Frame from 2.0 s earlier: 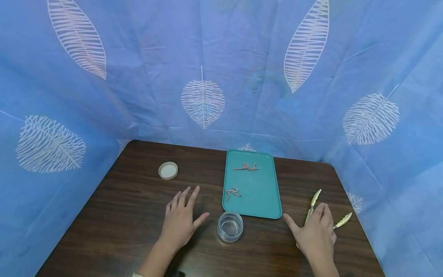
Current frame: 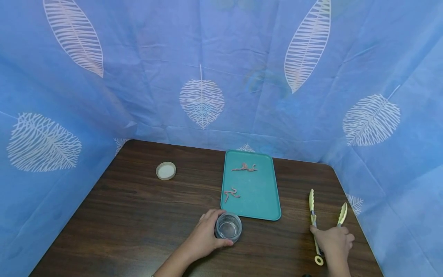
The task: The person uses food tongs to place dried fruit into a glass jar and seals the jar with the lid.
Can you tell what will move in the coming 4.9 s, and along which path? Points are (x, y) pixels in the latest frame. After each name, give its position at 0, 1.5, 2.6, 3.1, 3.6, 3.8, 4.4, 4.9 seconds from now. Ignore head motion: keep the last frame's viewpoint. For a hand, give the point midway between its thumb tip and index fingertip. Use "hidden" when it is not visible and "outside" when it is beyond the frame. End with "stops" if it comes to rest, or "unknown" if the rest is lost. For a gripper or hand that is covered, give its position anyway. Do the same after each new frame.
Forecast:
yellow-tipped metal tongs: (325, 225) (313, 214) (276, 217) (264, 218) (259, 216) (260, 216) (262, 217) (266, 220)
right hand: (332, 232) (316, 216) (279, 218) (268, 220) (266, 219) (266, 220) (267, 221) (271, 223)

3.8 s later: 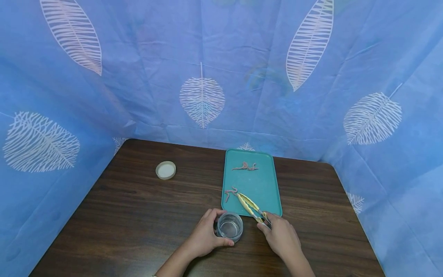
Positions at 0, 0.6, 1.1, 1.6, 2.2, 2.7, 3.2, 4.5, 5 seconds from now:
yellow-tipped metal tongs: (261, 215) (264, 216) (267, 220) (272, 227) (275, 243) (272, 246) (274, 240) (276, 223) (266, 220)
short dried fruit strip: (236, 194) (238, 193) (240, 194) (239, 199) (236, 216) (234, 227) stops
right hand: (267, 219) (268, 220) (272, 223) (275, 229) (275, 246) (273, 248) (275, 239) (279, 224) (271, 220)

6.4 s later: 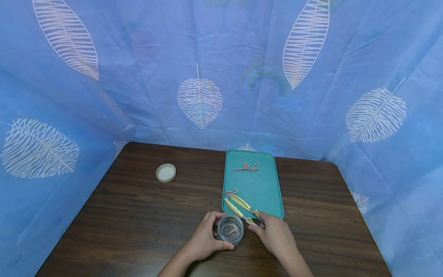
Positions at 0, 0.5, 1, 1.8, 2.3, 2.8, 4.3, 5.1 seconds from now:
yellow-tipped metal tongs: (253, 218) (257, 217) (259, 219) (266, 223) (272, 229) (278, 241) (279, 249) (286, 237)
curved dried fruit strip: (228, 197) (229, 195) (231, 196) (235, 197) (237, 199) (238, 208) (233, 228) (234, 228)
right hand: (259, 219) (262, 220) (265, 222) (272, 227) (275, 233) (281, 244) (282, 251) (289, 239)

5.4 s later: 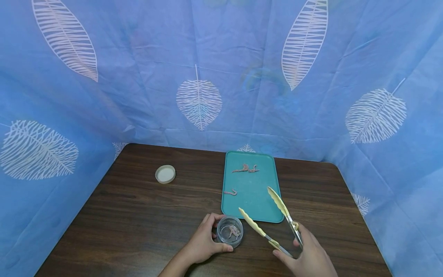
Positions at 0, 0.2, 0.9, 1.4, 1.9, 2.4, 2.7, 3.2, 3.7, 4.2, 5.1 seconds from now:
yellow-tipped metal tongs: (286, 235) (283, 233) (270, 223) (263, 218) (257, 214) (256, 214) (257, 215) (259, 215) (264, 216) (269, 223) (274, 247)
hooked dried fruit strip: (232, 193) (232, 193) (232, 193) (232, 193) (232, 193) (231, 193) (231, 193) (233, 192) (236, 192) (237, 194) (232, 221)
right hand: (289, 238) (288, 237) (275, 225) (268, 221) (264, 217) (263, 217) (264, 218) (266, 219) (272, 221) (275, 226) (279, 254)

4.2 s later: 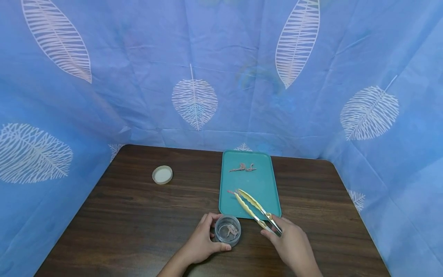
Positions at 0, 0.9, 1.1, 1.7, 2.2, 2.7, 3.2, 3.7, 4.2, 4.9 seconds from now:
yellow-tipped metal tongs: (266, 221) (271, 245) (271, 250) (272, 244) (279, 234) (284, 226) (286, 214) (282, 199) (277, 190) (273, 187)
hooked dried fruit strip: (233, 192) (229, 220) (226, 226) (228, 228) (228, 228) hidden hidden hidden hidden hidden
right hand: (272, 224) (276, 251) (274, 255) (277, 248) (283, 238) (287, 229) (289, 216) (287, 203) (282, 198) (279, 190)

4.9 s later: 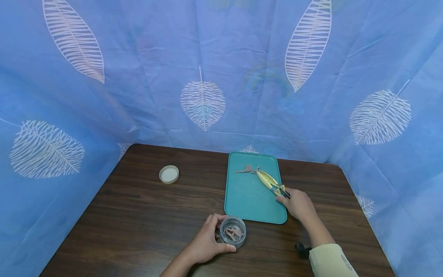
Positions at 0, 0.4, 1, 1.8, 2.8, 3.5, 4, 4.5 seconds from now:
yellow-tipped metal tongs: (279, 190) (281, 192) (285, 201) (282, 226) (278, 253) (278, 251) (281, 243) (288, 221)
thin dried fruit strip: (255, 172) (256, 171) (259, 175) (250, 195) (233, 227) (233, 231) hidden hidden
right hand: (285, 193) (287, 195) (291, 205) (287, 230) (282, 260) (281, 255) (284, 244) (289, 226)

